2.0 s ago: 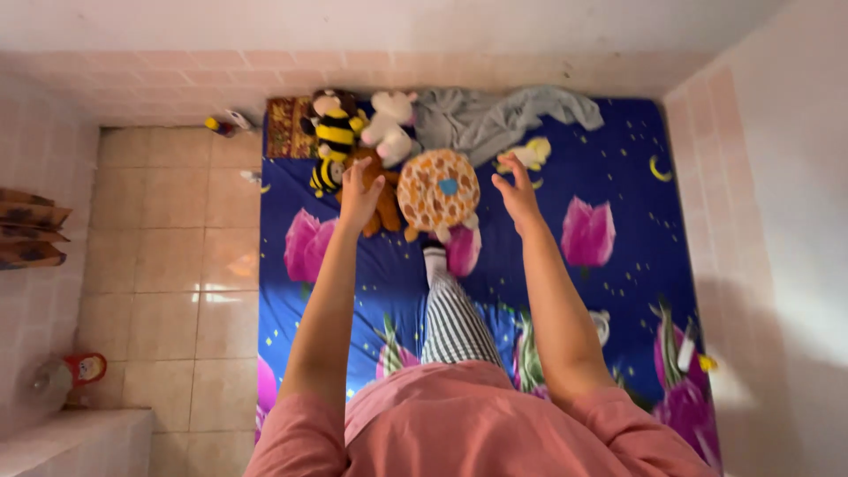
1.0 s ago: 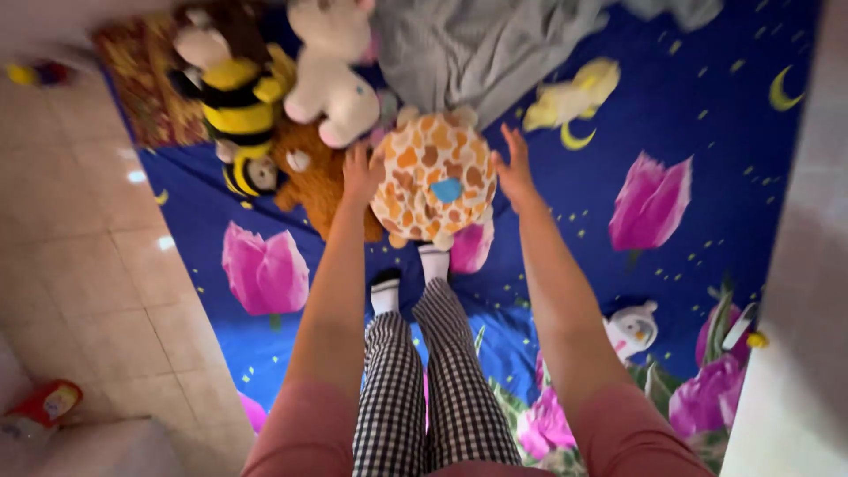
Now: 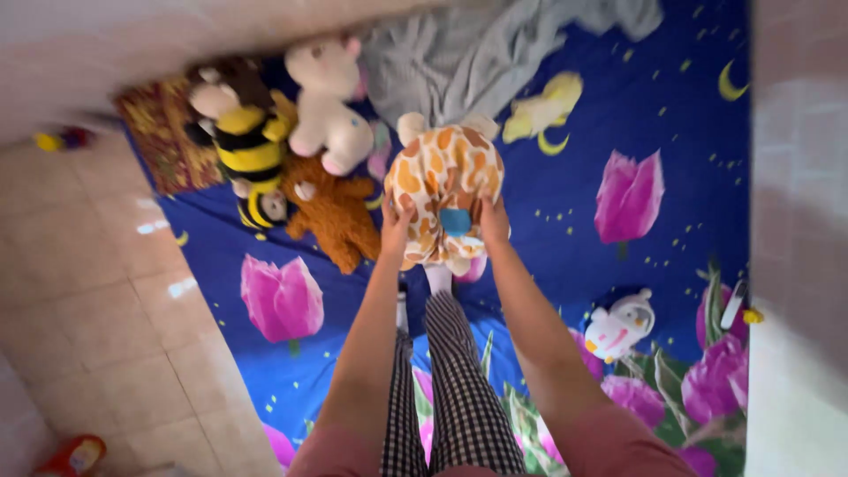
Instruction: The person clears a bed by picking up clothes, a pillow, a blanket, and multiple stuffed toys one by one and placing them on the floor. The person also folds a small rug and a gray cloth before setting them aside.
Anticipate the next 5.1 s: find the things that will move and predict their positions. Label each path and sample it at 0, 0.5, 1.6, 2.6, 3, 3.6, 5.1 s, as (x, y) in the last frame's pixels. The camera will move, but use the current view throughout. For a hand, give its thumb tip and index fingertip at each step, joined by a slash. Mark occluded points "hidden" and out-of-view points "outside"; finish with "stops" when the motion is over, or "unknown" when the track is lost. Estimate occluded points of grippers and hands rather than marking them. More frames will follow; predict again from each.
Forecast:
round giraffe-print plush: (444, 192) (525, 183) outside outside outside outside hidden
left hand: (412, 203)/(392, 186) (475, 224)/(441, 188) outside outside outside outside outside
right hand: (488, 189)/(493, 187) (626, 235)/(597, 217) outside outside outside outside outside

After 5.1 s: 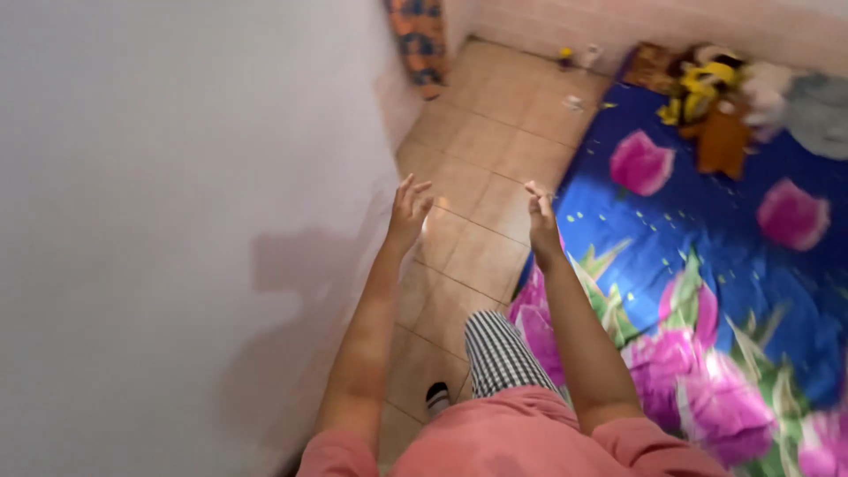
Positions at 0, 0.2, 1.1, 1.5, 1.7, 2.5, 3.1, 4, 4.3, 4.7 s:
yellow and black bee plush: (700, 90) (700, 90) (700, 90) (700, 90) (700, 90) (700, 90) (655, 100) (648, 138) (624, 179) (591, 269)
left hand: (432, 197)/(428, 184) (459, 176)/(458, 164) (612, 67)/(617, 55) (607, 14)/(611, 9) (617, 4)/(622, 3) (666, 39)/(661, 53) (663, 68)/(656, 82) (675, 81)/(687, 100) (658, 115)/(666, 140) (634, 202)/(641, 234)
right hand: (535, 189)/(528, 179) (583, 189)/(574, 180) (691, 114)/(686, 114) (690, 61)/(694, 64) (699, 54)/(700, 60) (689, 76)/(696, 89) (658, 98)/(658, 112) (651, 113)/(660, 133) (623, 146)/(623, 171) (588, 211)/(588, 238)

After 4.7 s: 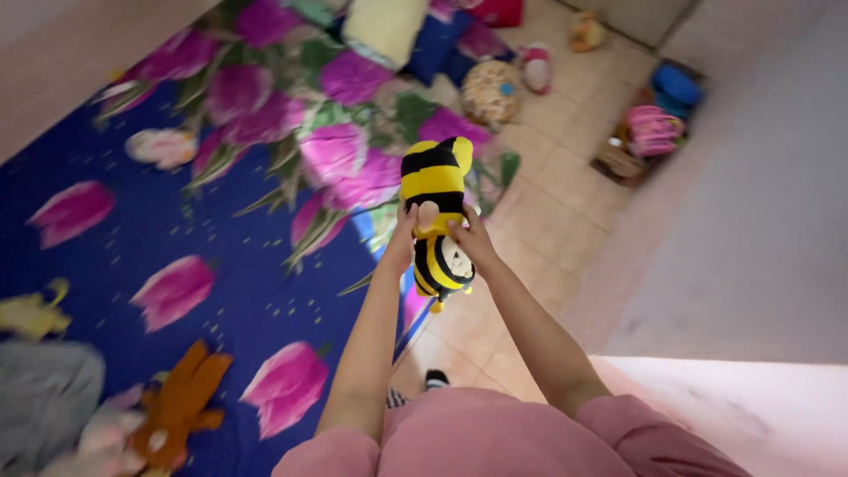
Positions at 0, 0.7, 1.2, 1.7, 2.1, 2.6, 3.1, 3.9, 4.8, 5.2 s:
yellow and black bee plush: (437, 212) (503, 162) (497, 146) (497, 92) (495, 98) stops
brown teddy bear: (180, 408) (180, 408) (180, 408) (180, 408) (180, 408) (180, 408) (180, 408) (180, 408) (180, 408) (172, 387)
left hand: (413, 204)/(408, 192) (501, 124)/(492, 122) (504, 95)/(495, 101) (497, 30)/(494, 33) (494, 13)/(479, 17) (404, 73)/(382, 76) (290, 268)/(264, 279) outside (119, 452)/(115, 454) (155, 435)/(147, 444)
right hand: (449, 221)/(455, 204) (521, 139)/(534, 128) (522, 103)/(527, 92) (534, 50)/(537, 36) (528, 32)/(530, 22) (452, 69)/(446, 53) (326, 201)/(307, 186) (145, 386)/(126, 379) (163, 369)/(162, 359) (203, 363)/(204, 340)

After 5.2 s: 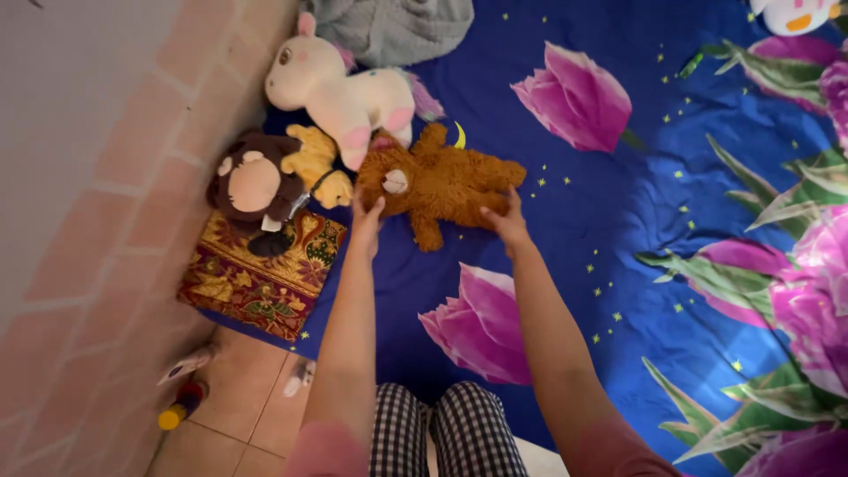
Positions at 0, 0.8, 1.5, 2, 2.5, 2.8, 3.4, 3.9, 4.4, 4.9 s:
brown teddy bear: (439, 184) (490, 276) outside outside outside outside outside outside stops
left hand: (381, 201)/(362, 190) (463, 249)/(465, 221) outside outside outside outside outside outside outside outside
right hand: (485, 211)/(508, 191) (528, 322)/(556, 266) outside outside outside outside outside outside outside outside

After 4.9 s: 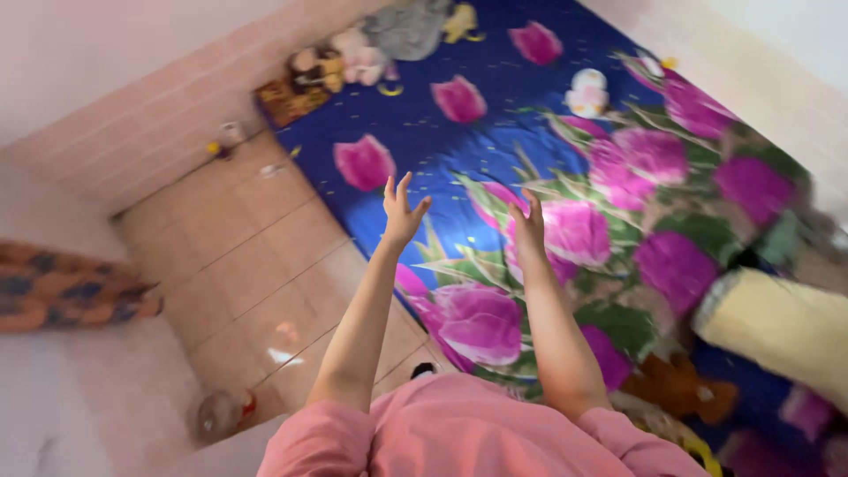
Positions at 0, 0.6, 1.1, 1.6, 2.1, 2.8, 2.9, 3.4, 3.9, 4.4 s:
white unicorn plush: (360, 57) (360, 57) (360, 57) (360, 57) (360, 57) (360, 57) (360, 57) (353, 40) (356, 52) (356, 55)
left hand: (429, 203)/(407, 177) (284, 178)/(258, 166) (249, 95)/(221, 83) (228, 52)/(210, 44) (234, 2)/outside outside outside (339, 13)/(335, 4) (337, 17)/(338, 6) (320, 30)/(328, 14)
right hand: (512, 207)/(522, 192) (358, 142)/(363, 129) (313, 61)/(317, 51) (302, 41)/(312, 35) (305, 20)/(318, 16) (319, 3)/(331, 0) (326, 7)/(337, 5) (358, 15)/(368, 11) (370, 18)/(378, 32) (348, 11)/(359, 13)

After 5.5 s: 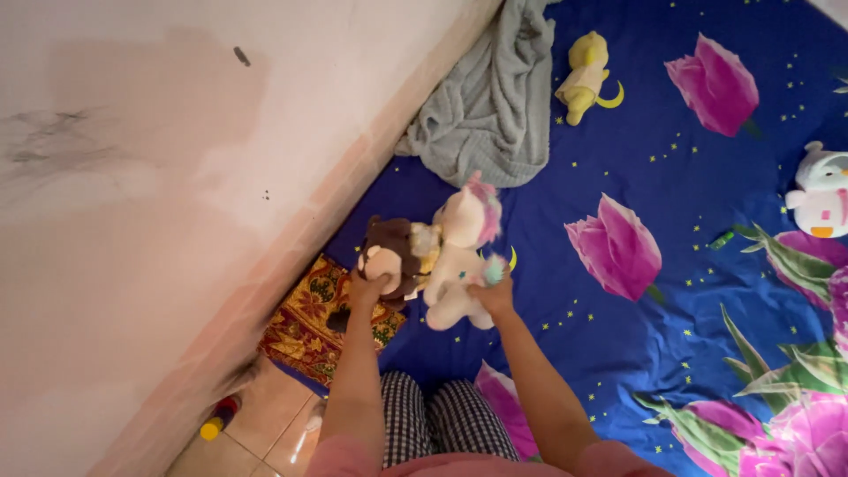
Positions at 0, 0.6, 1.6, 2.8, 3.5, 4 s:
white unicorn plush: (461, 257) (484, 261) (581, 387) outside outside outside
dark brown monkey plush: (390, 262) (423, 253) (528, 348) outside outside outside
small yellow-tan plush: (425, 246) (462, 246) (576, 363) outside outside outside
left hand: (391, 275)/(360, 260) (419, 273)/(398, 246) (523, 441)/(510, 367) outside outside outside
right hand: (469, 286)/(494, 261) (493, 295)/(503, 279) outside outside outside outside

